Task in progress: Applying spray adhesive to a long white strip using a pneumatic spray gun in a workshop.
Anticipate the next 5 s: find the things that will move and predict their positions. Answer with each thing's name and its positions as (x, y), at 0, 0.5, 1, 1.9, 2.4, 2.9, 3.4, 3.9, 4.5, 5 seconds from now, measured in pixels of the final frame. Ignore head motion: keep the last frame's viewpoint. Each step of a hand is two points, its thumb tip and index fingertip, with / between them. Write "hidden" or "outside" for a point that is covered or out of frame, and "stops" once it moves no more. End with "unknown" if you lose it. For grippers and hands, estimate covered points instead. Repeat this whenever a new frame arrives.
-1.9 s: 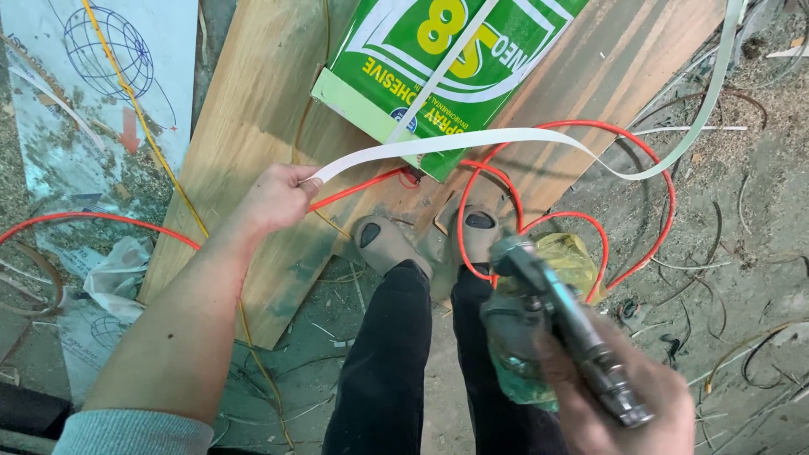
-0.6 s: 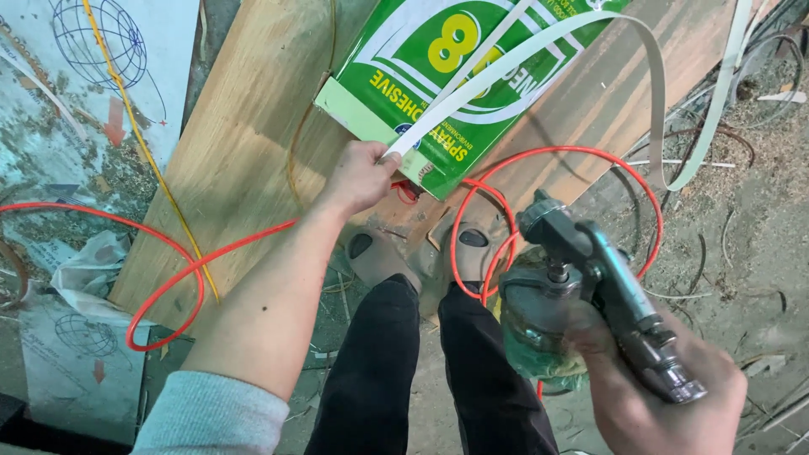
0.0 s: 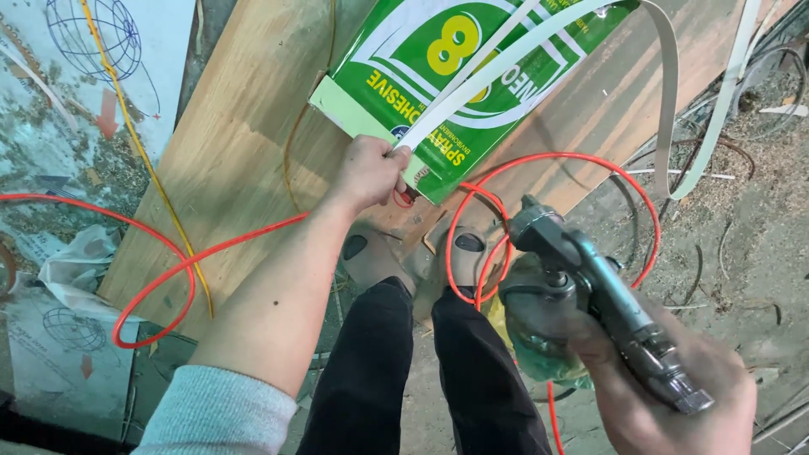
metal pneumatic spray gun: (590, 293) (600, 292) (581, 305) (610, 294) (625, 284) (626, 289) (608, 304) (603, 318) (611, 306) outside
long white strip: (588, 6) (616, 31) (632, 11) (592, 8) (635, 9) outside (600, 146) (496, 246) (461, 239) (685, 294)
left hand: (408, 148)/(404, 175) (412, 143)/(388, 181) (400, 158)/(400, 163) (390, 169)/(404, 175) (396, 151)/(389, 189) (390, 155)/(375, 173) (388, 152)/(368, 176) (390, 117)/(378, 124) outside/(439, 3) (709, 286)/(663, 302)
right hand: (582, 330)/(603, 295) (582, 315)/(625, 365) (570, 343)/(598, 293) (593, 317)/(624, 296) (605, 302)/(657, 368) (603, 310)/(641, 348) (588, 329)/(625, 308) (585, 344)/(618, 306) (597, 334)/(621, 299) (749, 292)/outside

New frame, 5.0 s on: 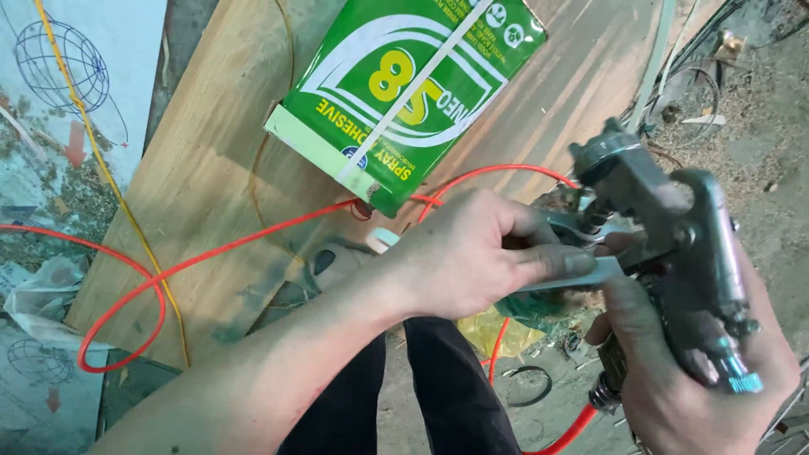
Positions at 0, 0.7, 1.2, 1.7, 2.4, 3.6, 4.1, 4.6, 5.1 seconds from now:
metal pneumatic spray gun: (664, 240) (724, 220) (714, 241) (707, 258) (582, 281) (628, 272) (645, 270) (614, 294) (586, 330)
long white strip: (575, 274) (533, 242) (486, 247) (429, 373) (425, 327) (422, 319) (421, 317) (423, 327) (428, 316)
left hand: (585, 265)/(561, 283) (444, 188)/(460, 166) (401, 250)/(412, 232) (352, 247)/(363, 238) (361, 205)/(373, 212) stops
right hand: (620, 268)/(697, 196) (720, 293)/(702, 276) unknown

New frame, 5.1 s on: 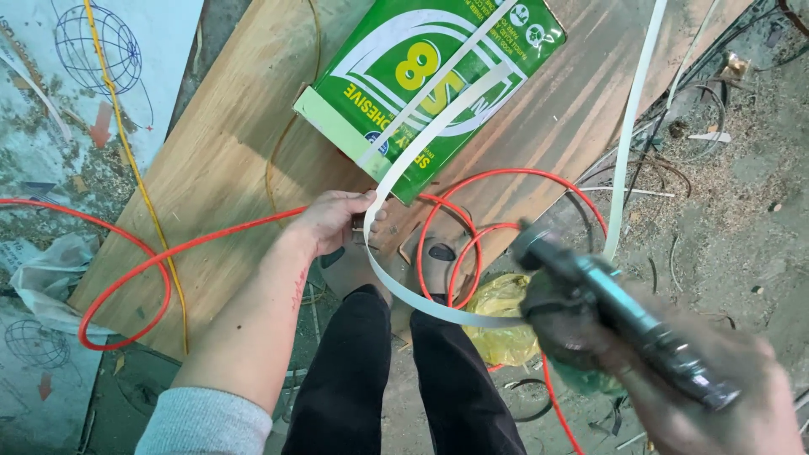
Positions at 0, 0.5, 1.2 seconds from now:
metal pneumatic spray gun: (600, 310) (581, 330) (801, 323)
long white strip: (436, 310) (437, 317) (356, 386)
left hand: (375, 196)/(387, 205) (374, 194)/(385, 205) (238, 191)/(263, 213)
right hand: (598, 347)/(604, 293) (582, 367)/(595, 311) outside

